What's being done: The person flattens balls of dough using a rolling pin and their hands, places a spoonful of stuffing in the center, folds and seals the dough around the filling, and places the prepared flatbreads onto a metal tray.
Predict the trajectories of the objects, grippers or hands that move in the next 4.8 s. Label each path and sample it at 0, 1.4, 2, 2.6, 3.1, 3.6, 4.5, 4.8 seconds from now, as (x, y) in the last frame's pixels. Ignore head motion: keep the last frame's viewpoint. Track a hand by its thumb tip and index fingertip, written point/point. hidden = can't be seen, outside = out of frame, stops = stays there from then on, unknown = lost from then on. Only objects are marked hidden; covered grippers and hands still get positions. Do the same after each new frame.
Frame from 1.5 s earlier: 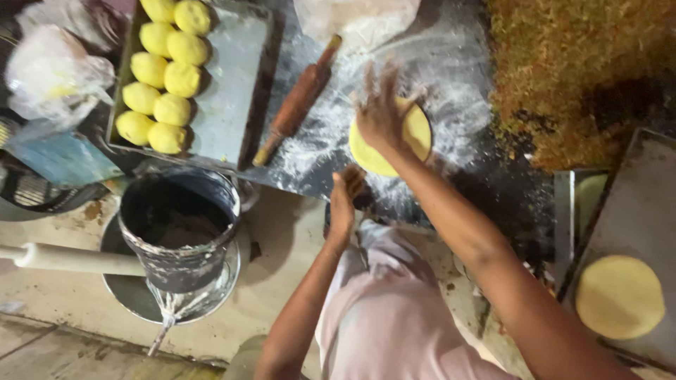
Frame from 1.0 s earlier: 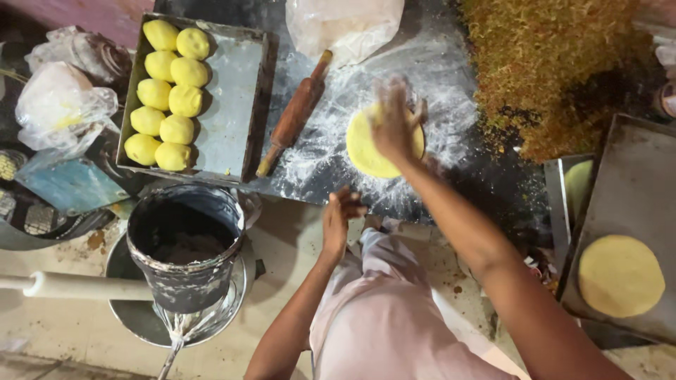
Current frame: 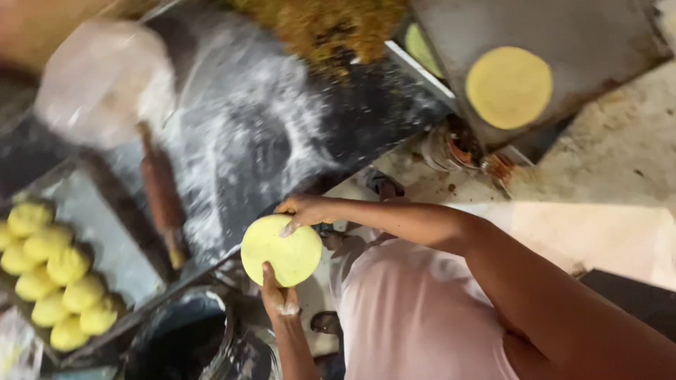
flat yellow dough disc: (281, 251) outside (346, 22) stops
yellow dough piece: (98, 317) (98, 317) (48, 360) (61, 377) (113, 317) (205, 238) (223, 170) (229, 168)
brown wooden rolling pin: (162, 193) (162, 193) (162, 193) (162, 193) (162, 193) (162, 193) (139, 208) (157, 201)
left hand: (266, 265)/(267, 252) (253, 212)/(219, 219) (60, 335)/(19, 365) (55, 378)/outside (84, 352)/(83, 337) (162, 271)/(169, 247) (141, 245)/(103, 252) (156, 247)/(117, 257)
right hand: (285, 237)/(276, 226) (423, 38)/(415, 3) (277, 169)/(271, 139) (258, 168)/(255, 136) (263, 171)/(265, 139) (204, 260)/(173, 236) (220, 194)/(199, 176) (224, 188)/(203, 178)

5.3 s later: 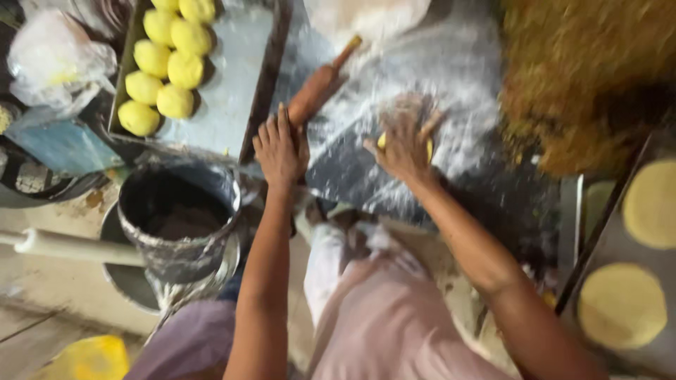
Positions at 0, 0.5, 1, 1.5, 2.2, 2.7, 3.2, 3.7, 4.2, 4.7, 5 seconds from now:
yellow dough piece: (406, 147) (410, 152) (424, 142) (424, 142) (461, 72) (395, 100) (382, 121) (382, 121) (382, 121) (394, 123) (407, 125)
brown wooden rolling pin: (312, 96) (321, 95) (416, 137) (414, 170) (311, 107) (313, 104) (306, 104) (320, 107) (321, 106) (330, 113) (339, 116)
left hand: (302, 120)/(280, 96) (316, 120)/(292, 94) (424, 104)/(409, 78) (398, 183)/(392, 154) (295, 145)/(275, 126) (296, 140)/(276, 120) (290, 138)/(269, 119) (297, 143)/(280, 128) (306, 142)/(286, 123) (310, 149)/(294, 128) (323, 146)/(305, 125)
right hand: (376, 119)/(398, 95) (379, 130)/(403, 105) (479, 98)/(509, 74) (468, 172)/(487, 148) (441, 66)/(453, 39) (414, 93)/(418, 79) unknown

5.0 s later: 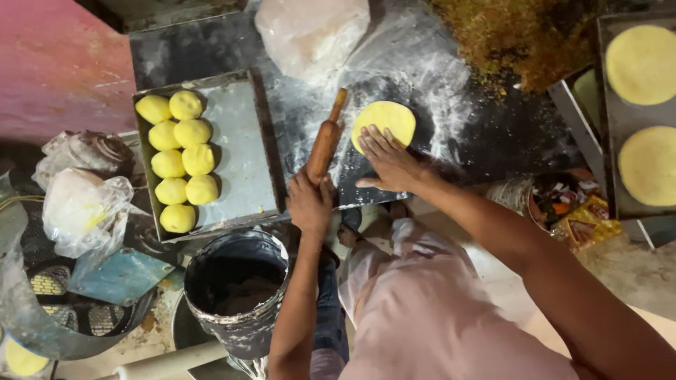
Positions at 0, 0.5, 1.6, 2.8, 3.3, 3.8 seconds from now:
yellow dough piece: (383, 129) (366, 117) (366, 117) (356, 134) (383, 125) (383, 125)
brown wooden rolling pin: (323, 151) (379, 110) (371, 144) (298, 147) (390, 131) (388, 135)
left hand: (326, 177)/(302, 169) (372, 125)/(347, 106) (358, 164)/(341, 151) (301, 174)/(285, 171) (375, 149)/(353, 132) (375, 146)/(346, 134)
right hand: (359, 178)/(364, 134) (401, 76)/(401, 74) (400, 120)/(397, 116) (374, 128)/(374, 100) (421, 98)/(418, 93) (427, 106)/(428, 99)

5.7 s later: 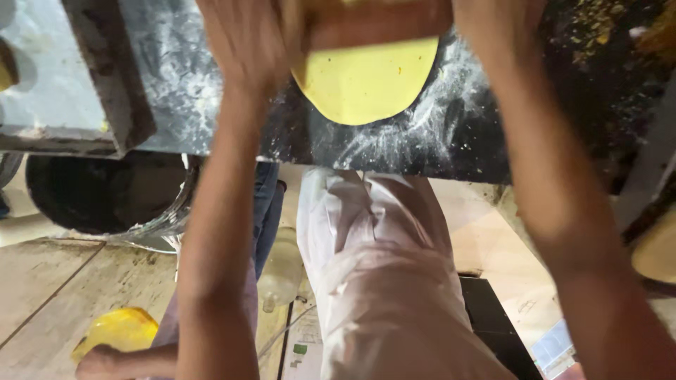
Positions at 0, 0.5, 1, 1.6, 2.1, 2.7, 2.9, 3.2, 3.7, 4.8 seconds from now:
yellow dough piece: (364, 61) (364, 61) (364, 61) outside (423, 5) outside outside outside outside outside
brown wooden rolling pin: hidden (367, 100) outside outside (160, 11) outside outside stops

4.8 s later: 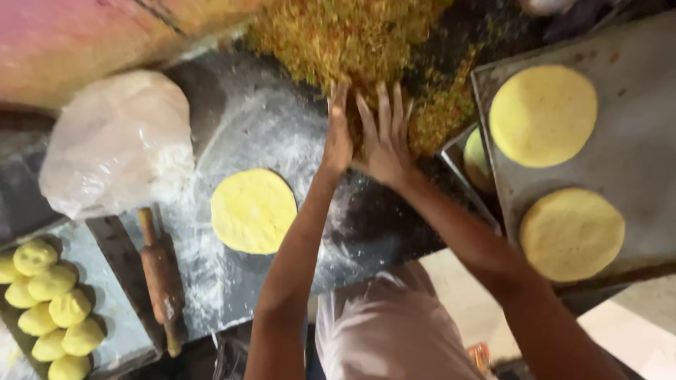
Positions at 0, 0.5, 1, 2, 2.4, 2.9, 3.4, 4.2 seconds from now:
yellow dough piece: (254, 210) (254, 210) (254, 210) (254, 210) (254, 210) (254, 210) (254, 210) (235, 238)
handful of brown stuffing: hidden hidden (412, 87) (250, 198) (252, 200) (275, 201) (275, 201) (249, 199)
left hand: (337, 109)/(338, 79) (339, 78)/(310, 52) (220, 233)/(221, 204) (188, 218)/(217, 184) (195, 223)/(224, 189) (362, 87)/(356, 77) (223, 171)/(214, 171) (234, 227)/(232, 222)
right hand: (341, 153)/(364, 96) (350, 113)/(350, 81) (428, 68)/(412, 56) (239, 229)/(222, 194) (242, 196)/(235, 185) (404, 62)/(399, 60) (340, 133)/(344, 127) (255, 160)/(256, 151)

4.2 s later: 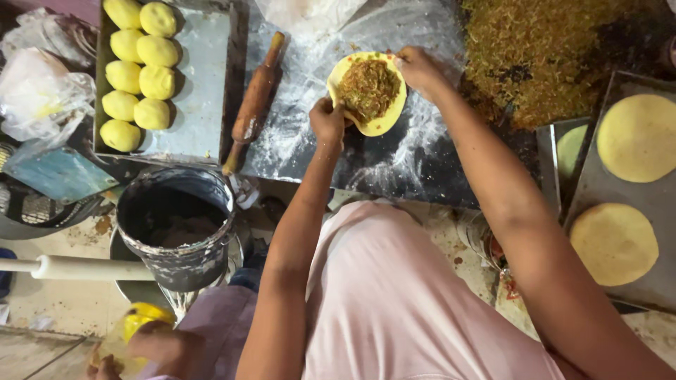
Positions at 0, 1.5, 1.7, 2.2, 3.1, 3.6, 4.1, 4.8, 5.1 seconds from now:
yellow dough piece: (367, 94) (338, 97) (338, 93) (350, 93) (343, 94) (349, 95) (347, 96) (346, 102) (347, 104)
handful of brown stuffing: (368, 89) (340, 94) (340, 90) (344, 96) (343, 101) (343, 104) (339, 109) (342, 113) (345, 112)
left hand: (342, 101)/(340, 99) (335, 86)/(337, 80) (339, 93)/(337, 77) (343, 87)/(340, 80) (331, 78)/(323, 68) (336, 82)/(335, 74) (340, 82)/(340, 76) (341, 81)/(339, 76) (347, 82)/(343, 78)
right hand: (392, 64)/(393, 61) (343, 90)/(345, 79) (350, 91)/(345, 70) (351, 71)/(344, 60) (347, 72)/(339, 69) (352, 62)/(345, 58) (366, 70)/(359, 60) (359, 84)/(349, 72) (357, 80)/(353, 70)

